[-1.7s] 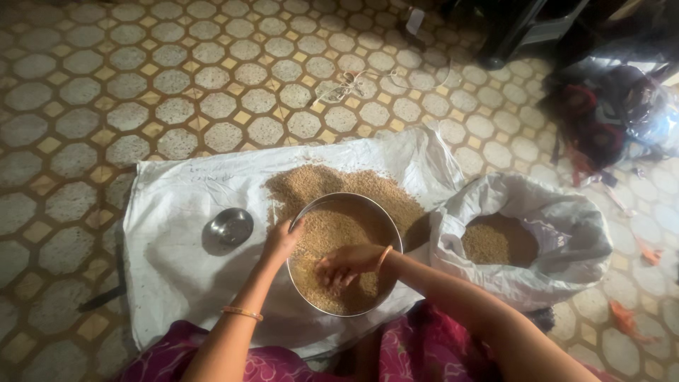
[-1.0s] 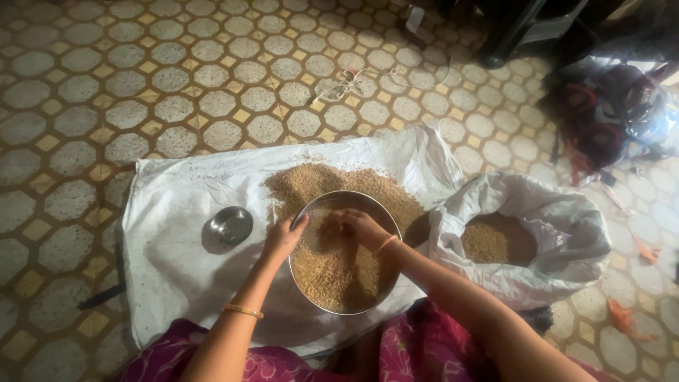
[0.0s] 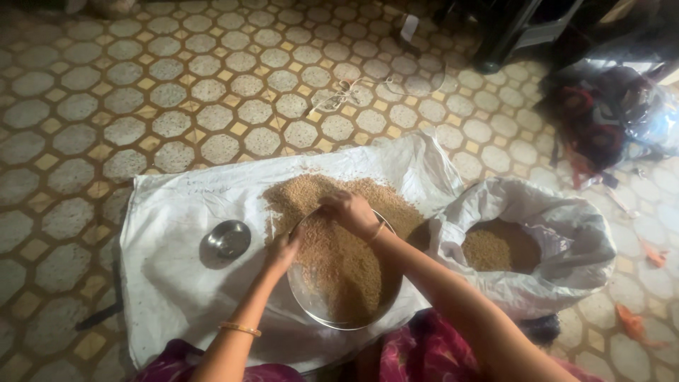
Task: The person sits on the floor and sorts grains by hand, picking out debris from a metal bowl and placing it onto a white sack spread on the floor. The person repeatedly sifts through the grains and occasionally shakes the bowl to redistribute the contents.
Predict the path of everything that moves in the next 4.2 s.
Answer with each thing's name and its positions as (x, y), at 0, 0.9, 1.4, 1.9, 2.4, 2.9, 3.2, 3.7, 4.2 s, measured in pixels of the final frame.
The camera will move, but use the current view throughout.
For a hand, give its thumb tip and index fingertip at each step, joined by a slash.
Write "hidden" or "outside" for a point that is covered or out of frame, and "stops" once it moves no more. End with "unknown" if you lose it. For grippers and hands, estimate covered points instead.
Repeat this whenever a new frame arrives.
left hand: (299, 231)/(300, 243) (302, 228)/(303, 239) (302, 229)/(301, 226) (303, 228)/(302, 235) (302, 230)/(303, 232) (295, 230)/(297, 232) (297, 228)/(298, 229) (298, 223)/(297, 214) (297, 225)/(296, 217)
right hand: (318, 211)/(316, 201) (330, 226)/(324, 228) (319, 247)/(308, 250) (321, 266)/(307, 263) (380, 221)/(378, 219) (321, 205)/(324, 199) (328, 246)/(319, 241) (314, 255)/(312, 261) (306, 266)/(307, 276)

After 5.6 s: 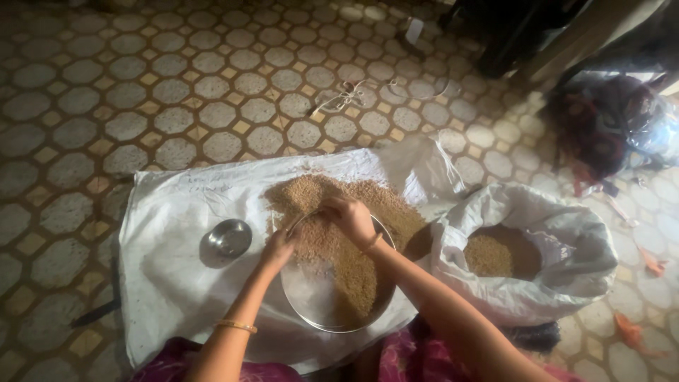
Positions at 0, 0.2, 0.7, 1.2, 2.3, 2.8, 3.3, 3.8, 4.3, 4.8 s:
left hand: (299, 230)/(299, 219) (302, 228)/(301, 218) (300, 228)/(299, 234) (303, 227)/(302, 226) (303, 226)/(300, 215) (303, 227)/(297, 223) (301, 227)/(298, 219) stops
right hand: (326, 208)/(322, 203) (336, 218)/(331, 216) (309, 277)/(306, 280) (309, 279)/(305, 285) (314, 244)/(316, 238) (313, 240)/(318, 237) (297, 208)/(295, 207) (347, 216)/(349, 198) (335, 197)/(324, 196) (325, 231)/(318, 234)

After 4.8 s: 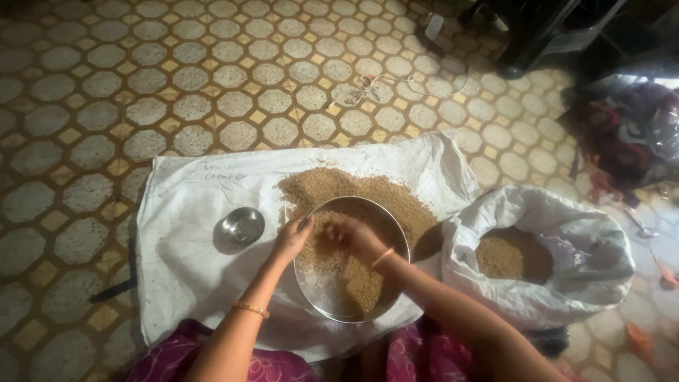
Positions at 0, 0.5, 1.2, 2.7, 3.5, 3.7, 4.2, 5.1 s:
left hand: (312, 219)/(311, 210) (312, 218)/(313, 212) (312, 220)/(313, 209) (314, 225)/(310, 237) (313, 226)/(312, 219) (313, 227)/(314, 224) (313, 228)/(313, 227) (315, 228)/(311, 218)
right hand: (336, 227)/(329, 230) (326, 246)/(317, 242) (321, 234)/(322, 228) (347, 263)/(344, 253) (354, 267)/(337, 241) (331, 303)/(318, 292) (325, 284)/(312, 264) (369, 203)/(360, 194)

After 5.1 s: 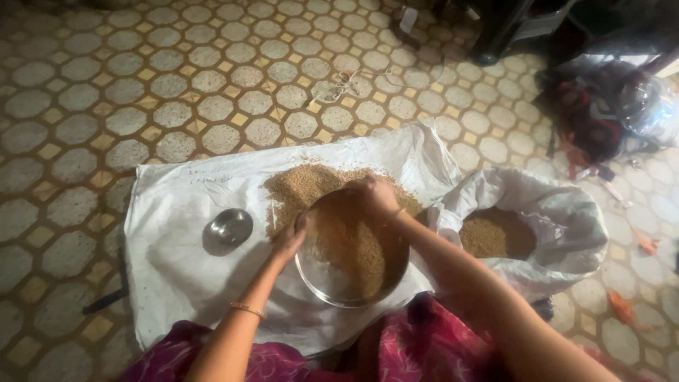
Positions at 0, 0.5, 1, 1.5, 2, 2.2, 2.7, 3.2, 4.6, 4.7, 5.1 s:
left hand: (307, 221)/(303, 212) (306, 222)/(304, 234) (306, 220)/(306, 229) (307, 221)/(306, 226) (307, 221)/(306, 223) (308, 220)/(308, 222) (307, 220)/(306, 231) (306, 221)/(305, 216) (308, 222)/(305, 226) (309, 227)/(308, 232) (315, 226)/(309, 241)
right hand: (358, 192)/(348, 184) (343, 217)/(337, 217) (323, 265)/(322, 272) (322, 271)/(315, 273) (324, 268)/(314, 269) (339, 230)/(333, 225) (336, 231)/(329, 224) (316, 232)/(320, 230) (275, 194)/(275, 198) (258, 191)/(257, 191) (343, 184)/(349, 177)

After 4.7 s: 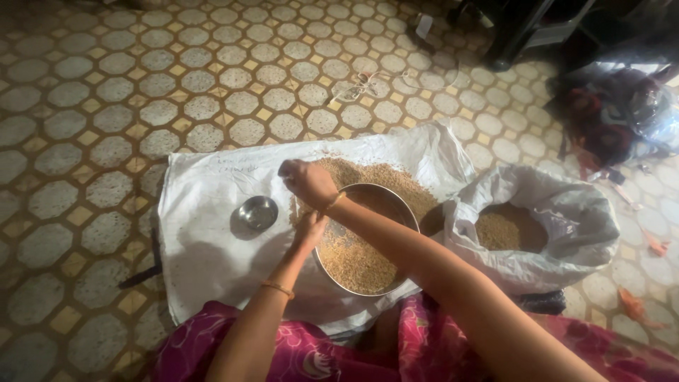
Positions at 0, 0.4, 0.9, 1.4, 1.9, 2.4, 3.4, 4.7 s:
round metal sieve bowl with grains: (367, 239) (372, 240) (368, 238) (363, 241) (366, 239) (371, 225) (360, 217) (373, 197)
left hand: (326, 213)/(324, 219) (331, 213)/(324, 228) (336, 208)/(317, 191) (405, 252)/(402, 237) (335, 221)/(335, 219) (346, 181)/(344, 179) (281, 202)/(287, 208) (284, 202)/(284, 208)
right hand: (285, 173)/(284, 173) (362, 172)/(367, 165) (397, 198)/(393, 200) (397, 201)/(395, 202) (399, 199)/(391, 199) (405, 191)/(397, 188) (406, 186)/(399, 187) (418, 186)/(412, 183)

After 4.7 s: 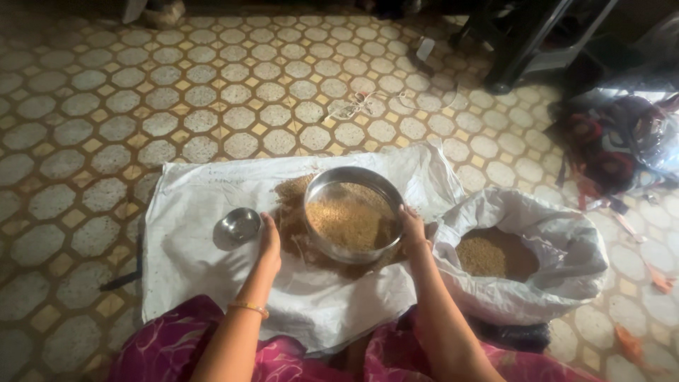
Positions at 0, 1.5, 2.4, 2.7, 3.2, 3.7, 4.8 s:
round metal sieve bowl with grains: (355, 214) (339, 261) stops
left hand: (264, 216)/(267, 222) (304, 218)/(305, 231) (309, 222)/(308, 234) (305, 221)/(302, 240) (294, 217)/(293, 243) (289, 216)/(291, 242) (298, 217)/(299, 216)
right hand: (399, 206)/(394, 203) (363, 227)/(354, 221) (309, 244)/(305, 238) (352, 222)/(349, 219) (341, 283)/(342, 288) (337, 283)/(338, 287) (318, 245)/(316, 253)

